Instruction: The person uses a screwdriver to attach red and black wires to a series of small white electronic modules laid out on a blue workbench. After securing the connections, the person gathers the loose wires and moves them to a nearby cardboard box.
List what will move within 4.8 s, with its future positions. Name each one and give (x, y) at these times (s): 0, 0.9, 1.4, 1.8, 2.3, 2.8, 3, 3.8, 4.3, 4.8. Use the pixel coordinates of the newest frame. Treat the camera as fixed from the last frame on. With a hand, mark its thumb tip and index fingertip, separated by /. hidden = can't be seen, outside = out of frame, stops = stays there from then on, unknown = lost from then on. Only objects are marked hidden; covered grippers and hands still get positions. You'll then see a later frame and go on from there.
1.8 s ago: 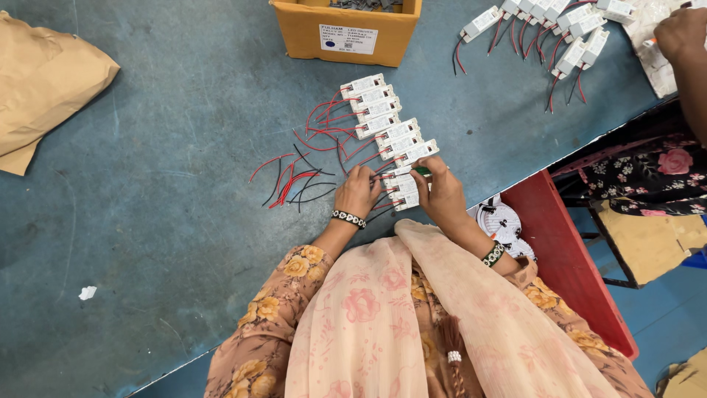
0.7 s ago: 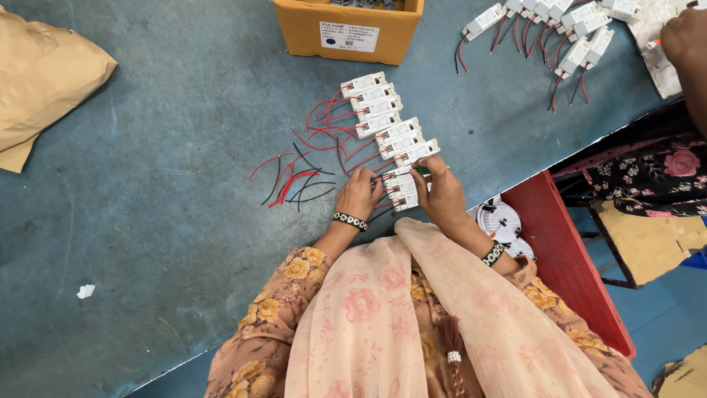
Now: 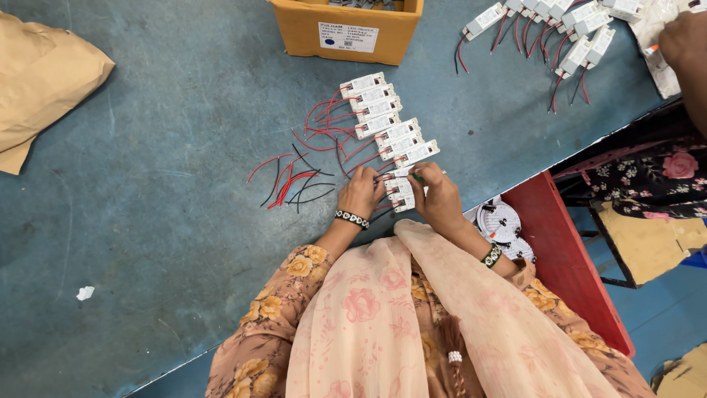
green-handled screwdriver: (415, 175) (445, 153) (443, 154) (440, 155) (437, 160) (432, 160) (428, 160) (426, 164) (434, 156) (423, 147)
white LED driver module: (416, 153) (416, 153) (412, 156) (411, 160) (406, 165) stops
left hand: (382, 182)/(374, 177) (388, 169)/(382, 162) (389, 174)/(387, 167) (389, 172)/(383, 169) (392, 172)/(384, 170) (396, 173)/(385, 171) (396, 173)/(384, 170) (400, 173)/(388, 171) (366, 165)/(372, 168) (373, 172)/(366, 172)
right hand: (409, 177)/(422, 171) (434, 153)/(451, 143) (435, 154)/(451, 143) (431, 156)/(447, 145) (429, 161)/(445, 149) (424, 161)/(438, 150) (422, 162)/(436, 152) (422, 164)/(434, 158) (427, 157)/(442, 146) (417, 149)/(430, 137)

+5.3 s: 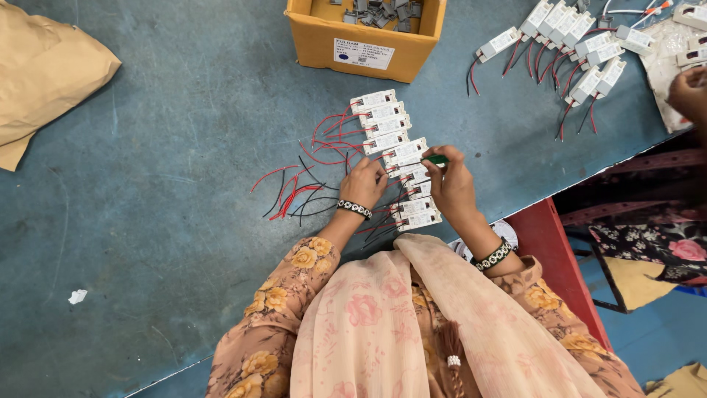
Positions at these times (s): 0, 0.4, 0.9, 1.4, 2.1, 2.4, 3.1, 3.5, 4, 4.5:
green-handled screwdriver: (433, 159) (423, 165) (424, 167) (420, 169) (415, 171) (416, 171) (474, 192) (472, 210) (470, 230) (452, 215)
white LED driver module: (405, 164) (405, 164) (405, 164) (405, 164) (405, 164) (405, 164) (405, 164) (405, 164) (405, 164) (389, 161)
white LED driver module: (414, 176) (414, 176) (414, 176) (414, 176) (414, 176) (414, 176) (414, 176) (414, 176) (424, 173) (460, 177)
white LED driver module: (420, 190) (420, 190) (420, 190) (420, 190) (420, 190) (420, 190) (420, 190) (420, 190) (442, 179) (487, 185)
white LED driver module: (413, 208) (413, 208) (413, 208) (413, 208) (413, 208) (413, 208) (413, 208) (413, 208) (406, 201) (462, 187)
white LED driver module: (419, 220) (419, 220) (419, 220) (419, 220) (419, 220) (419, 220) (419, 220) (419, 220) (408, 213) (455, 201)
bunch of short black wires: (316, 202) (316, 202) (316, 202) (316, 202) (316, 202) (316, 202) (316, 202) (298, 187) stops
left hand: (385, 176)/(379, 176) (386, 176)/(380, 175) (388, 173)/(383, 173) (390, 174)/(384, 171) (390, 174)/(384, 171) (391, 174)/(384, 170) (310, 180)/(305, 178) (306, 185)/(301, 182) (288, 187)/(284, 184) (291, 186)/(288, 181)
right hand: (426, 161)/(439, 151) (419, 165)/(430, 158) (423, 168)/(430, 160) (417, 171)/(426, 165) (413, 170)/(423, 166) (412, 170)/(423, 167) (465, 189)/(487, 176) (394, 226)/(403, 192) (398, 218)/(407, 183) (385, 209)/(386, 168)

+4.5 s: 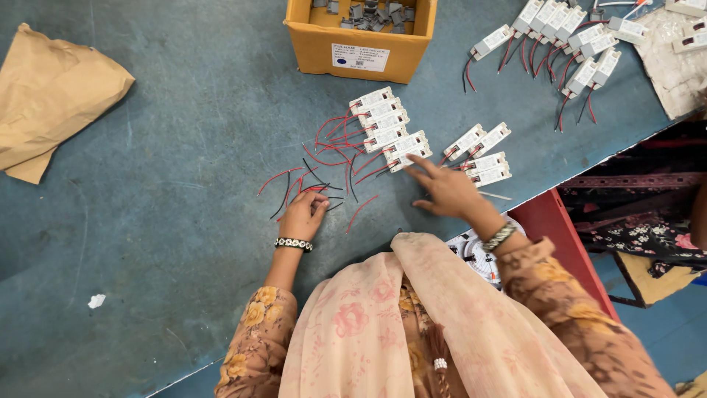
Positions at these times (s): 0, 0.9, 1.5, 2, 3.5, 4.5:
green-handled screwdriver: (484, 193) (501, 137) (419, 193) (430, 186) (407, 213) (427, 216)
white LED driver module: (404, 145) (404, 145) (404, 145) (386, 173) (391, 202) (367, 233)
white LED driver module: (410, 157) (477, 126) (456, 127) stops
bunch of short black wires: (330, 201) (329, 216) (325, 222) (310, 196) (346, 152) (323, 242)
left hand: (327, 203)/(323, 200) (333, 213)/(327, 205) (326, 218)/(322, 214) (314, 185)/(314, 182) (343, 160)/(341, 159) (349, 234)/(343, 232)
right hand: (417, 203)/(409, 165) (483, 134)/(494, 121) (404, 192)/(408, 188) (412, 177)/(399, 166) (409, 219)/(395, 198) (418, 220)/(428, 208)

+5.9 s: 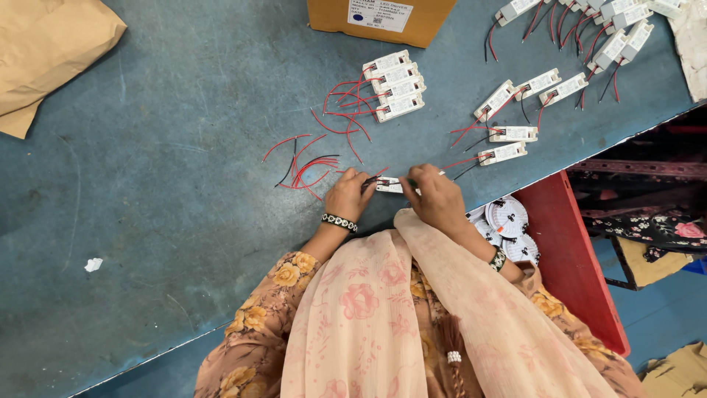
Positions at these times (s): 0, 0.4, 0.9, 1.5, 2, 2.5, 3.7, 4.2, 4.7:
green-handled screwdriver: (412, 184) (411, 186) (437, 182) (393, 207) (503, 211) (414, 150) (456, 159) (436, 178) (407, 165)
white LED driver module: (400, 106) (400, 106) (400, 106) (400, 106) (400, 106) (391, 131) (367, 169) stops
white LED driver module: (393, 186) (393, 186) (393, 186) (372, 201) (485, 194) (463, 132) stops
bunch of short black wires: (368, 182) (370, 184) (340, 173) (294, 174) (311, 171) (308, 165) (317, 170) (334, 165) (343, 174)
left hand: (375, 185)/(367, 182) (378, 186)/(370, 183) (343, 175)/(344, 179) (300, 175)/(304, 177) (318, 173)/(314, 172) (314, 166)/(320, 167) (328, 175)/(330, 172) (342, 168)/(336, 163) (350, 175)/(341, 172)
right hand: (401, 180)/(412, 174) (401, 182)/(413, 178) (431, 177)/(446, 170) (383, 209)/(385, 189) (487, 201)/(501, 187) (393, 156)/(400, 119) (443, 148)/(450, 152) (429, 179)/(444, 169) (396, 168)/(412, 156)

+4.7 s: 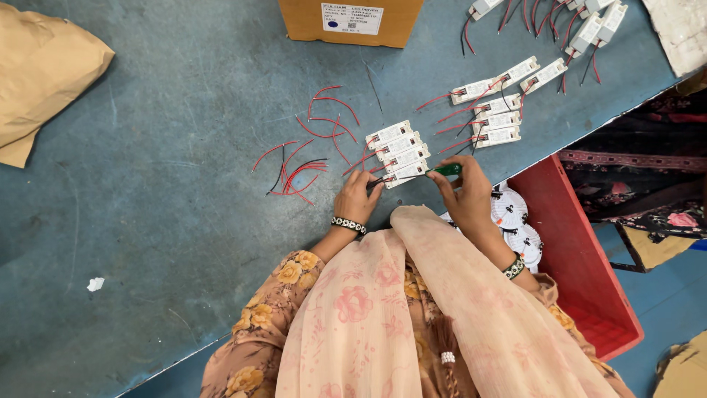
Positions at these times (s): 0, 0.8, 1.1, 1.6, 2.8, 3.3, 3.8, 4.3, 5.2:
green-handled screwdriver: (442, 170) (433, 174) (432, 177) (432, 178) (412, 184) (435, 161) (430, 164) (428, 165) (418, 169)
bunch of short black wires: (373, 184) (377, 186) (379, 188) (382, 186) (386, 188) (383, 180) (380, 173) stops
left hand: (381, 185)/(371, 182) (385, 188)/(375, 185) (387, 188)/(377, 185) (390, 187)/(380, 183) (393, 189)/(383, 186) (365, 169)/(366, 164) (388, 175)/(383, 170) stops
right hand: (431, 174)/(447, 162) (433, 181)/(432, 162) (433, 184)/(431, 164) (433, 185)/(429, 167) (416, 193)/(416, 186) (435, 163)/(437, 151) (429, 166)/(429, 155) (428, 168)/(428, 157) (418, 173)/(418, 165)

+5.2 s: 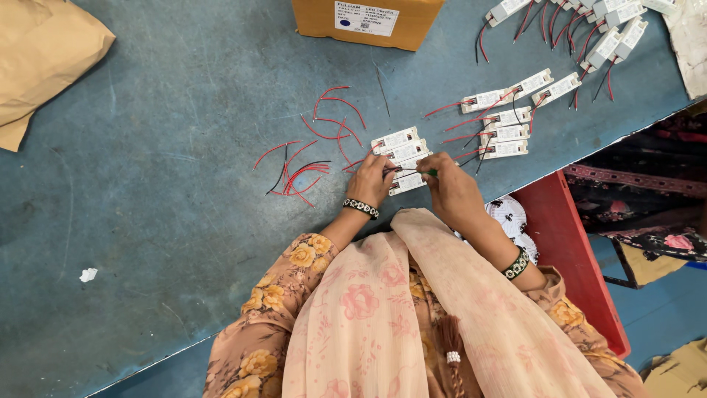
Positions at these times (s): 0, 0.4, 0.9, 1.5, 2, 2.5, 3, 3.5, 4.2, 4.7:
bunch of short black wires: (388, 171) (386, 173) (383, 164) (380, 170) (372, 166) (375, 169) (372, 170) (378, 170) hidden hidden
left hand: (393, 173)/(389, 167) (392, 176)/(388, 170) (390, 170)/(390, 165) (385, 175)/(384, 159) (382, 167)/(384, 163) (382, 170)/(381, 165) (380, 169)/(375, 167) (384, 170)/(378, 168) (387, 169)/(381, 168) (358, 181)/(346, 176)
right hand: (427, 175)/(428, 168) (427, 180)/(429, 173) (439, 165)/(440, 155) (431, 170)/(432, 161) (430, 166)/(432, 156) (430, 167)/(431, 158) (429, 168)/(431, 159) (424, 179)/(424, 171) (424, 180)/(426, 173) (435, 171)/(438, 163)

